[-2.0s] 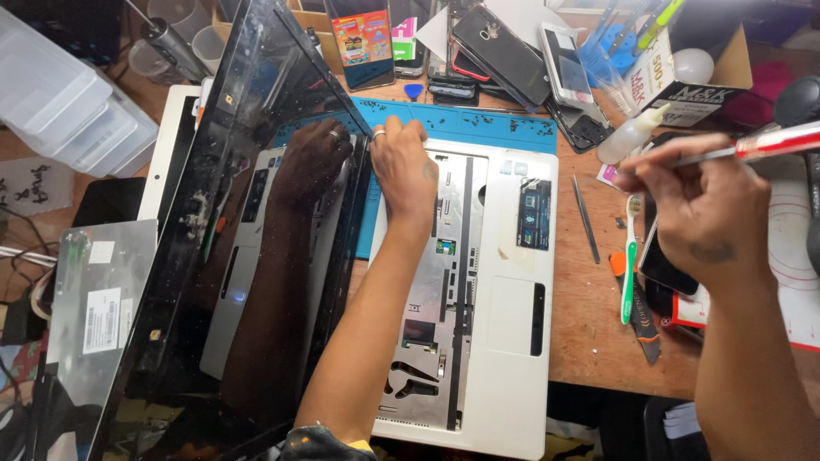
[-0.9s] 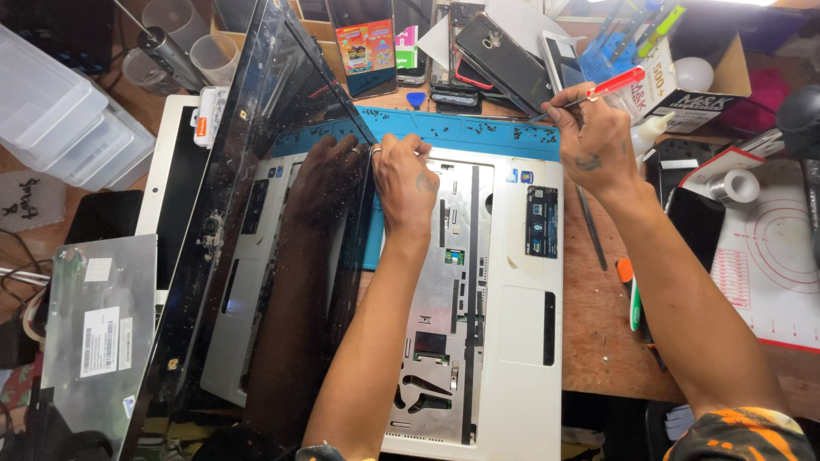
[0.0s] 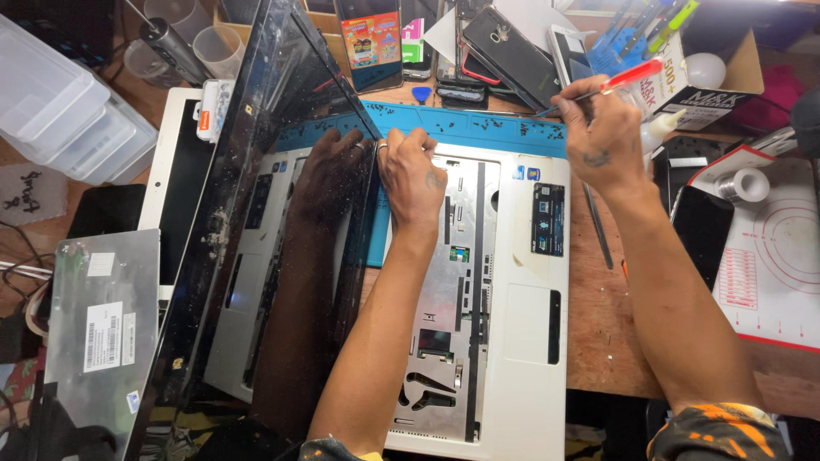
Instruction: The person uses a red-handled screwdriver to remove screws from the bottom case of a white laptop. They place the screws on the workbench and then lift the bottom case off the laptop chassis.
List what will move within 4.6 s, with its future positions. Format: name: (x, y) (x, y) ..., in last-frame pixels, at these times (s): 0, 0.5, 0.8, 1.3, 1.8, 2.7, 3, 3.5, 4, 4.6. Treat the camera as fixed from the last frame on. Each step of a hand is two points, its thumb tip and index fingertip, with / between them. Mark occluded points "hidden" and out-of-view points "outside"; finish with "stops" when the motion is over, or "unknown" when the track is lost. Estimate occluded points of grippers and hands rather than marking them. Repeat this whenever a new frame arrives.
red-handled screwdriver: (606, 86) (600, 96) (627, 90) (688, 104) (679, 97) (658, 100) (634, 104) (574, 184) (560, 312) (525, 377)
left hand: (425, 167)/(427, 150) (424, 164)/(428, 150) (425, 165)/(428, 151) (449, 154)/(442, 145) (524, 169)/(516, 152) (500, 173)/(495, 168) (491, 185)/(489, 187) (479, 252)/(480, 265) (440, 362)/(475, 342) (425, 405)/(463, 376)
right hand: (560, 97)/(564, 97) (571, 106)/(570, 104) (585, 109)/(587, 108) (605, 122)/(610, 120) (593, 125)/(599, 118) (572, 134)/(578, 131) (549, 142)/(561, 142) (519, 225)/(528, 215) (508, 343)/(507, 329) (485, 392)/(485, 384)

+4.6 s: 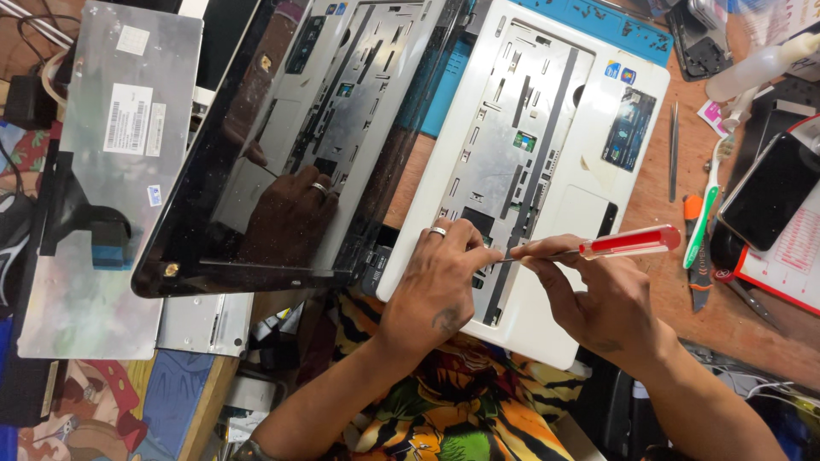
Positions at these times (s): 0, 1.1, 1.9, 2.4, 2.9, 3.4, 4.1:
red-handled screwdriver: (586, 250) (558, 262) (547, 259) (556, 252) (562, 251) (559, 262) (563, 261)
left hand: (455, 268)/(499, 251) (517, 274)/(512, 266) (502, 258)/(536, 255) (519, 265)/(543, 253) (519, 260)/(542, 246) (526, 264)/(545, 255) (498, 263)/(542, 254)
right hand: (533, 259)/(537, 250) (507, 272)/(525, 260) (527, 272)/(525, 258) (559, 280)/(586, 263) (595, 252)/(604, 230) (577, 291)/(628, 262) (549, 274)/(608, 228)

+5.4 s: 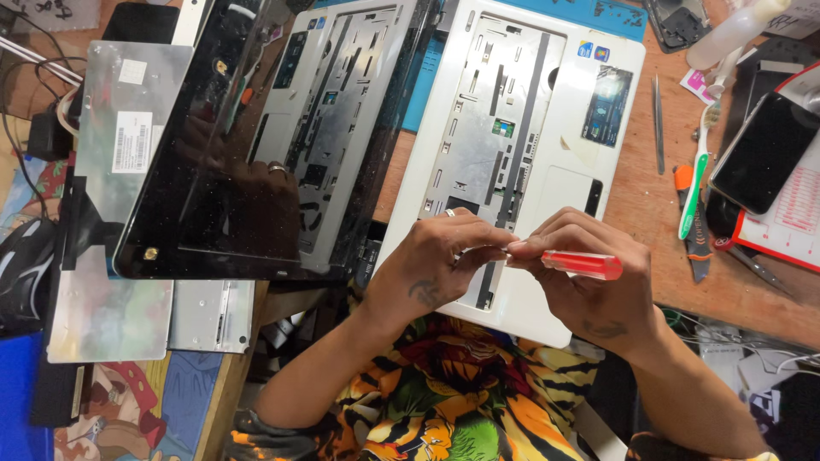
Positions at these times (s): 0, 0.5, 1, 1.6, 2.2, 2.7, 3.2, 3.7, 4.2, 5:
red-handled screwdriver: (547, 259) (780, 153) outside outside outside outside (795, 1) (708, 128) (694, 125) (528, 156)
left hand: (496, 259)/(516, 240) (486, 238)/(504, 220) (498, 230)/(509, 217) (496, 222)/(503, 211) (495, 225)/(503, 212) (494, 223)/(500, 212) (480, 208)/(483, 174) (487, 179)/(489, 138) (482, 180)/(492, 173) (403, 212)/(444, 184)
right hand: (520, 256)/(518, 244) (687, 166)/(681, 145) outside outside outside outside (701, 23)/(727, 14) (611, 148)/(622, 132) (597, 150)/(610, 132) (478, 176)/(482, 163)

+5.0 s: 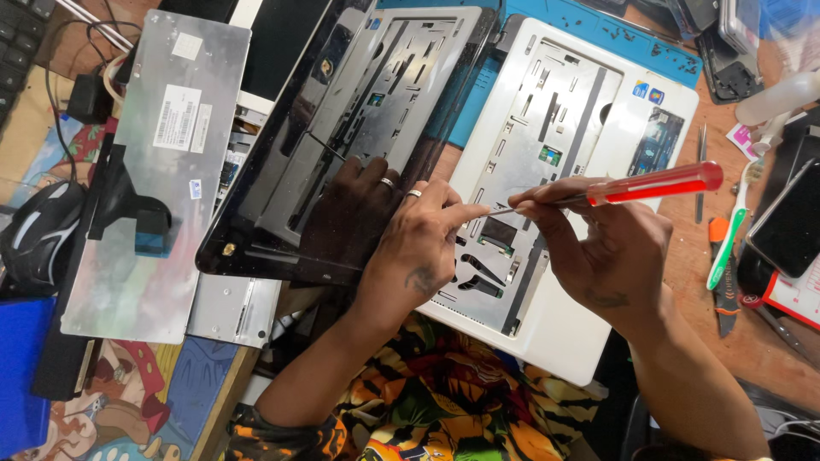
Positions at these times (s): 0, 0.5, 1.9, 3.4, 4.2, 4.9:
red-handled screwdriver: (593, 195) (544, 195) (517, 188) (514, 195) (518, 184) outside
left hand: (444, 228)/(488, 205) (443, 237)/(468, 215) (478, 213)/(484, 203) (486, 209)/(491, 206) (490, 208)/(492, 200) (512, 235)/(506, 197)
right hand: (536, 206)/(543, 194) (508, 207)/(508, 195) (493, 206)/(497, 189) (508, 216)/(522, 155) (526, 189)/(526, 155) outside

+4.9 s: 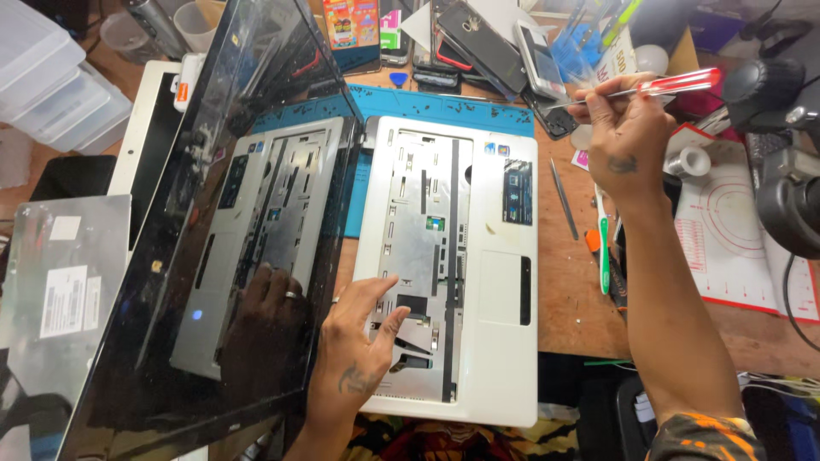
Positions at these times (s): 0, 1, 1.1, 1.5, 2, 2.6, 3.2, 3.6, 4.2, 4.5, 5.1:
red-handled screwdriver: (643, 88) (570, 83) (569, 80) (576, 81) (604, 100) (538, 171) (483, 204) (436, 192) (388, 197) stops
left hand: (406, 307)/(394, 276) (402, 301)/(393, 280) (403, 301)/(394, 280) (400, 300)/(393, 278) (399, 290)/(390, 265) (389, 257)/(387, 235) (391, 251)/(387, 254) (381, 259)/(383, 258) (354, 257)/(371, 235) (356, 268)/(371, 242) (358, 256)/(370, 237)
right hand: (588, 88)/(594, 90) (534, 86)/(539, 85) (534, 84)/(538, 84) (540, 88)/(544, 87) (541, 108)/(540, 117) (486, 204)/(486, 192) (425, 232)/(425, 220) (393, 229)/(389, 217) (369, 226)/(379, 220) (369, 226)/(374, 224) (371, 226)/(371, 221)

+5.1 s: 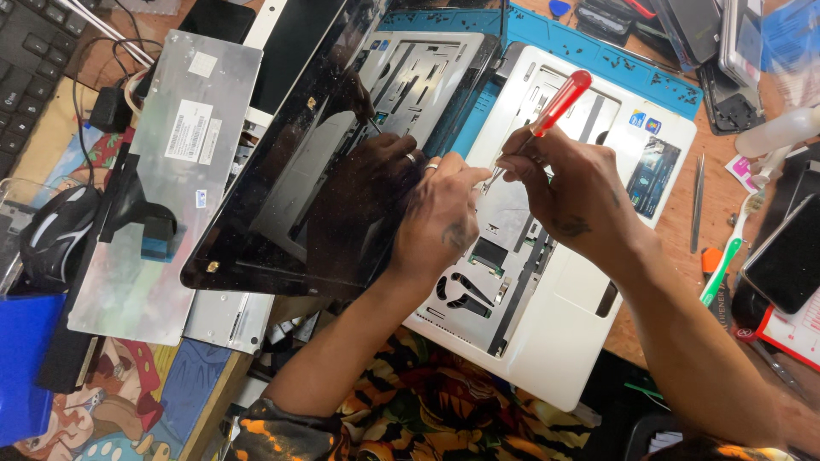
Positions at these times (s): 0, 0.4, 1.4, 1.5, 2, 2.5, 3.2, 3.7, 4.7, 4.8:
red-handled screwdriver: (537, 129) (530, 142) (537, 136) (533, 142) (532, 142) (554, 120) outside (805, 41) outside (812, 107)
left hand: (470, 185)/(488, 170) (514, 182)/(496, 176) (531, 182)/(513, 176) (522, 168)/(526, 169) (515, 176)/(520, 170) (521, 174)/(528, 163) (533, 209)/(521, 157) (523, 204)/(510, 162) (528, 192)/(525, 151) (536, 194)/(536, 152)
right hand: (508, 156)/(510, 151) (498, 166)/(510, 161) (506, 157)/(539, 159) (504, 157)/(536, 158) (545, 144)/(561, 104) (547, 130)/(590, 86) outside (787, 47)/outside (810, 99)/(812, 94) (778, 109)/(777, 102)

